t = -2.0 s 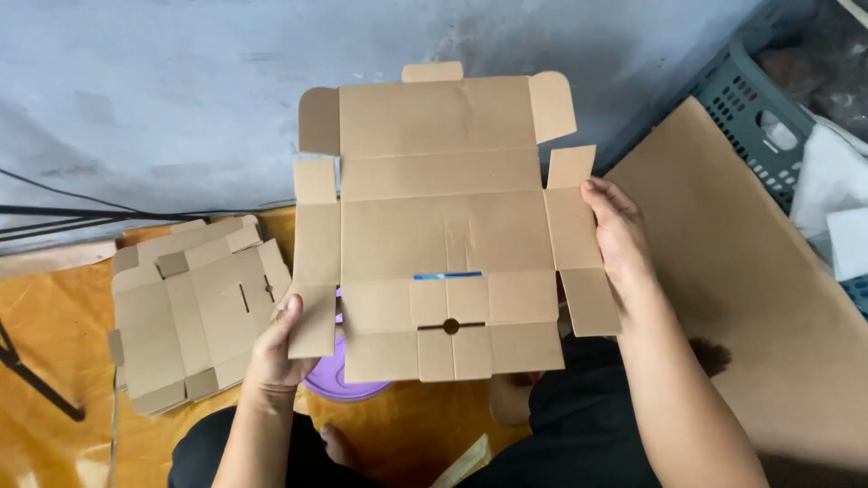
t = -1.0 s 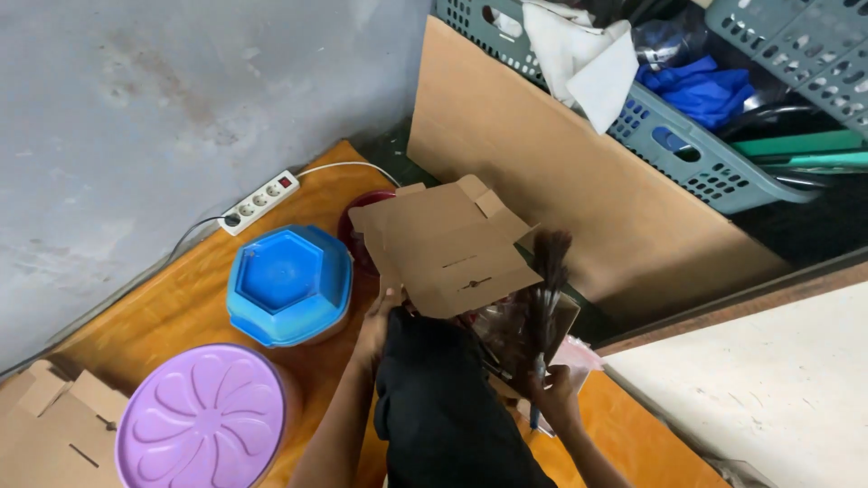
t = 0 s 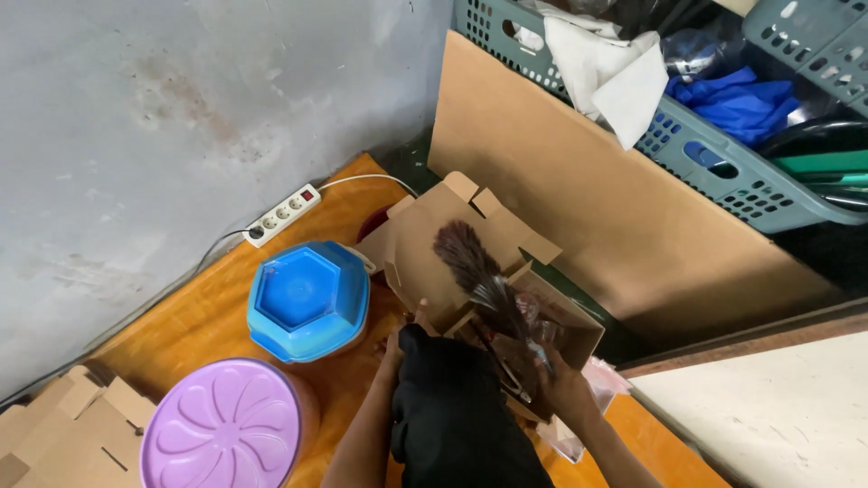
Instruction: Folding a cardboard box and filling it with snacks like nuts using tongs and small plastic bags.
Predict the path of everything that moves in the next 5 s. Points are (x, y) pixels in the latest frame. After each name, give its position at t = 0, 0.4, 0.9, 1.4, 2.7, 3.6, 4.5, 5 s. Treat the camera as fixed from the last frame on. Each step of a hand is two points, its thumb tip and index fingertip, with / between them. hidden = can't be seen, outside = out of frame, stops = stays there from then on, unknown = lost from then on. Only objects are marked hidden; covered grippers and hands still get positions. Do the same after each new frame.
brown cardboard folding box: (434, 251) (471, 232) (453, 254) (461, 241) (505, 285) (300, 160) (241, 394) (244, 437)
brown feather duster: (491, 291) (462, 294) (545, 276) (485, 296) (508, 304) (545, 314) (514, 327) (485, 339)
left hand: (415, 319)/(418, 322) (419, 325)/(415, 323) (427, 298)/(416, 298) (426, 279)/(425, 271) (449, 328)/(458, 307) (239, 272)/(251, 256) (76, 459)/(139, 422) (131, 444)/(163, 416)
right hand: (537, 362)/(542, 341) (525, 366)/(525, 340) (548, 333)/(556, 340) (535, 370)/(538, 371) (563, 366)/(569, 359) (518, 330)/(519, 341) (269, 288)/(292, 285) (264, 325)/(285, 311)

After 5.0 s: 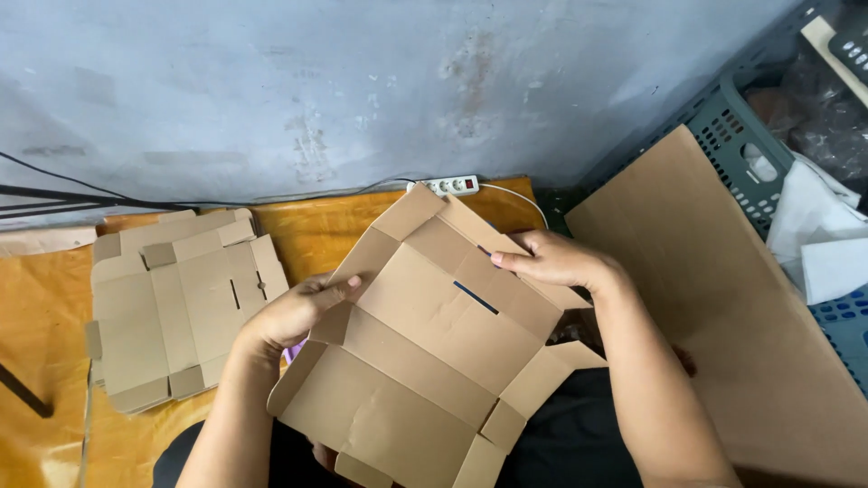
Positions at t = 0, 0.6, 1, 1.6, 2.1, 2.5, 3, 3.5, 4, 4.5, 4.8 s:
brown cardboard folding box: (427, 332) (413, 244) (411, 245) (399, 277) (400, 310) (394, 320) (412, 334) (410, 313) (358, 205) (350, 175) (385, 186)
left hand: (364, 285)/(383, 280) (288, 240)/(295, 237) (275, 249)/(294, 220) (281, 251)/(291, 215) (274, 244)/(290, 225) (268, 238)/(281, 215) (300, 237)/(309, 236) (350, 271)/(347, 262) (304, 252)/(295, 255) (317, 252)/(280, 242) (181, 240)/(234, 195)
right hand: (492, 260)/(490, 259) (547, 200)/(522, 188) (546, 189)/(513, 180) (517, 208)/(495, 194) (498, 206)/(478, 196) (493, 194)/(451, 192) (465, 231)/(467, 217) (423, 236)/(426, 193) (366, 316)/(382, 268) (401, 239)/(432, 197) (482, 219)/(484, 182)

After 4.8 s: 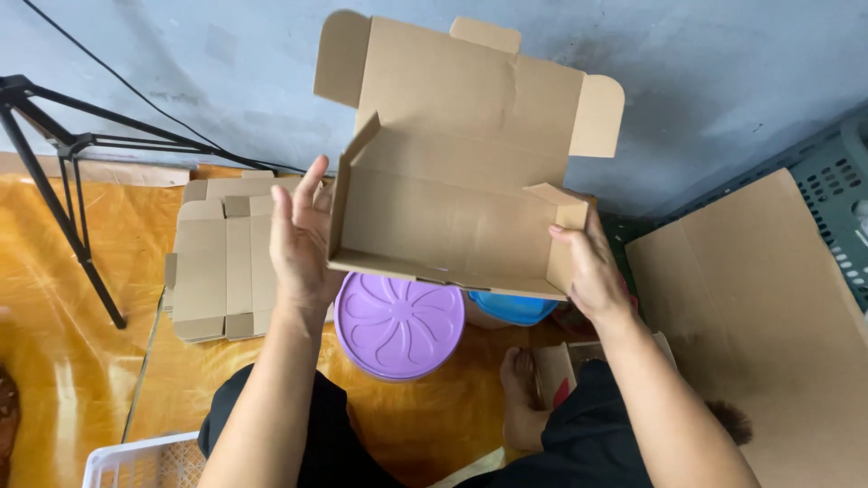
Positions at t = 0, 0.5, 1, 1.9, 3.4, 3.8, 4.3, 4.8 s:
brown cardboard folding box: (464, 176) (457, 204) (477, 201) (447, 210) (451, 236) (450, 248) (469, 244) (524, 248)
left hand: (276, 191)/(326, 159) (329, 215)/(366, 200) (352, 208)/(360, 195) (327, 193)/(354, 192) (340, 209)/(347, 183) (329, 205)/(340, 201) (374, 212)/(375, 196) (470, 239)/(447, 237)
right hand: (556, 225)/(563, 188) (582, 203)/(547, 202) (596, 217)/(595, 185) (559, 201)/(557, 198) (559, 200)/(551, 194) (548, 200)/(544, 202) (546, 204)/(543, 207) (600, 225)/(621, 233)

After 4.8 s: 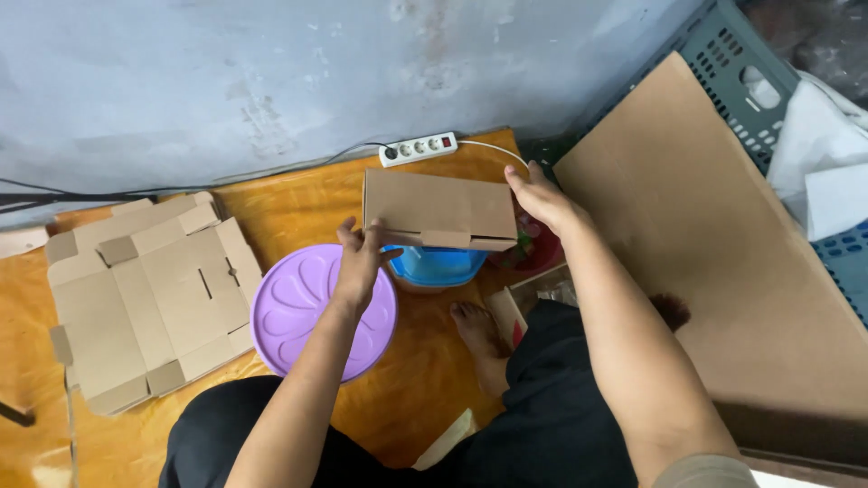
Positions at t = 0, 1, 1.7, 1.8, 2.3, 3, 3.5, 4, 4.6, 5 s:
sealed clear water cup with red label: hidden hidden hidden hidden (581, 293) (419, 284) (386, 283) (387, 281) (380, 285) (380, 284)
right hand: (506, 165)/(534, 166) (579, 330)/(571, 328) (517, 324)/(521, 325) (523, 322)/(528, 314) (569, 311)/(606, 274) (414, 263)/(405, 235) (410, 236)/(385, 237) (402, 242)/(387, 240) (383, 250)/(371, 241) (385, 253)/(375, 235)

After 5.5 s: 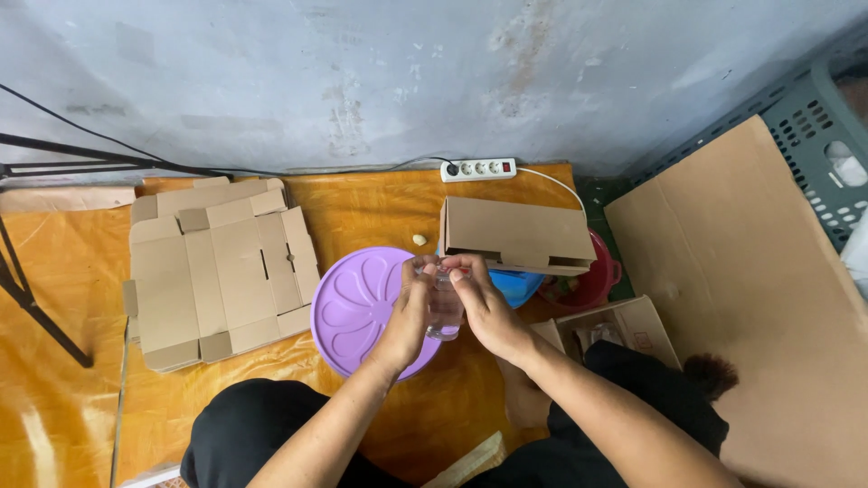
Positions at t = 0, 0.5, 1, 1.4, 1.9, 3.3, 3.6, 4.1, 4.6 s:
sealed clear water cup with red label: (442, 298) (443, 298) (445, 292) (443, 293) (443, 289) (444, 291) (444, 294) (443, 288) (438, 278)
left hand: (442, 262)/(449, 255) (443, 266)/(447, 255) (439, 270)/(445, 247) (440, 273)/(447, 246) (432, 264)/(435, 236) (432, 266)/(443, 252) (433, 267)/(445, 257) (435, 268)/(430, 236) (447, 265)/(443, 251)
right hand: (446, 274)/(433, 262) (448, 275)/(437, 260) (457, 271)/(441, 246) (464, 276)/(444, 242) (460, 269)/(448, 245) (459, 267)/(457, 260) (459, 268)/(458, 262) (461, 264)/(459, 259) (461, 264)/(456, 254)

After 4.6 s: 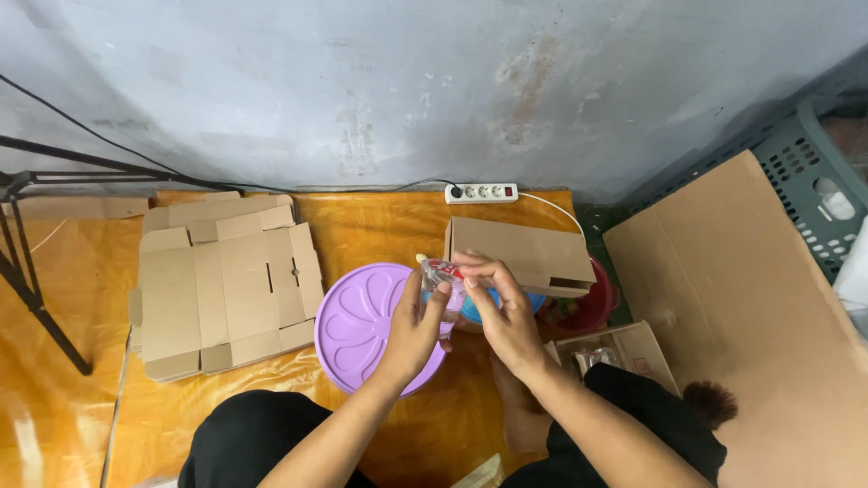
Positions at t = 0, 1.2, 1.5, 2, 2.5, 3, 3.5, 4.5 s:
sealed clear water cup with red label: (443, 293) (468, 308) (462, 283) (462, 282) (451, 287) (453, 288) (458, 288) (611, 252)
left hand: (453, 280)/(448, 268) (485, 310)/(474, 279) (468, 283)/(457, 256) (448, 266)/(442, 235) (436, 265)/(446, 253) (440, 265)/(448, 258) (454, 269)/(453, 257) (461, 262)/(460, 240)
right hand: (466, 280)/(461, 270) (460, 287)/(457, 281) (487, 278)/(478, 247) (475, 269)/(476, 245) (467, 265)/(465, 249) (470, 268)/(466, 255) (475, 269)/(473, 253) (599, 255)/(606, 227)

